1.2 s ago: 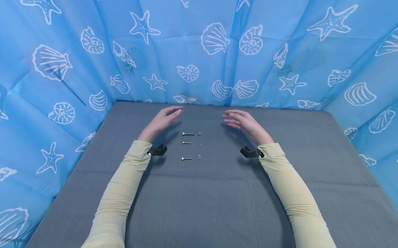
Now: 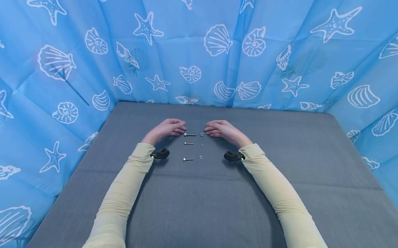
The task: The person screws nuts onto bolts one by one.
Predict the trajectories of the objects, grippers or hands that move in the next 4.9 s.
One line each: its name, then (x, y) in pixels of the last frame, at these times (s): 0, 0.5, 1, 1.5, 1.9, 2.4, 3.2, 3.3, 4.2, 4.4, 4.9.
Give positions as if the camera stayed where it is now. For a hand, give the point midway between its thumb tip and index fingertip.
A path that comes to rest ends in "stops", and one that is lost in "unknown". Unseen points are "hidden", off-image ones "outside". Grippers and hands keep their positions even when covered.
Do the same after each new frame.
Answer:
large silver bolt: (190, 135) (190, 135) (190, 135) (190, 135) (191, 135) (192, 132) (215, 128) (215, 128) (220, 130) stops
large silver hex nut: (201, 134) (201, 134) (201, 134) (201, 134) (205, 132) (217, 126) (224, 127) (225, 128) stops
left hand: (188, 124) (190, 129) (191, 133) (190, 135) (191, 134) (193, 131) (213, 129) (214, 129) (219, 130) stops
right hand: (212, 124) (208, 130) (205, 134) (205, 135) (209, 131) (221, 127) (229, 127) (229, 127) (231, 130) stops

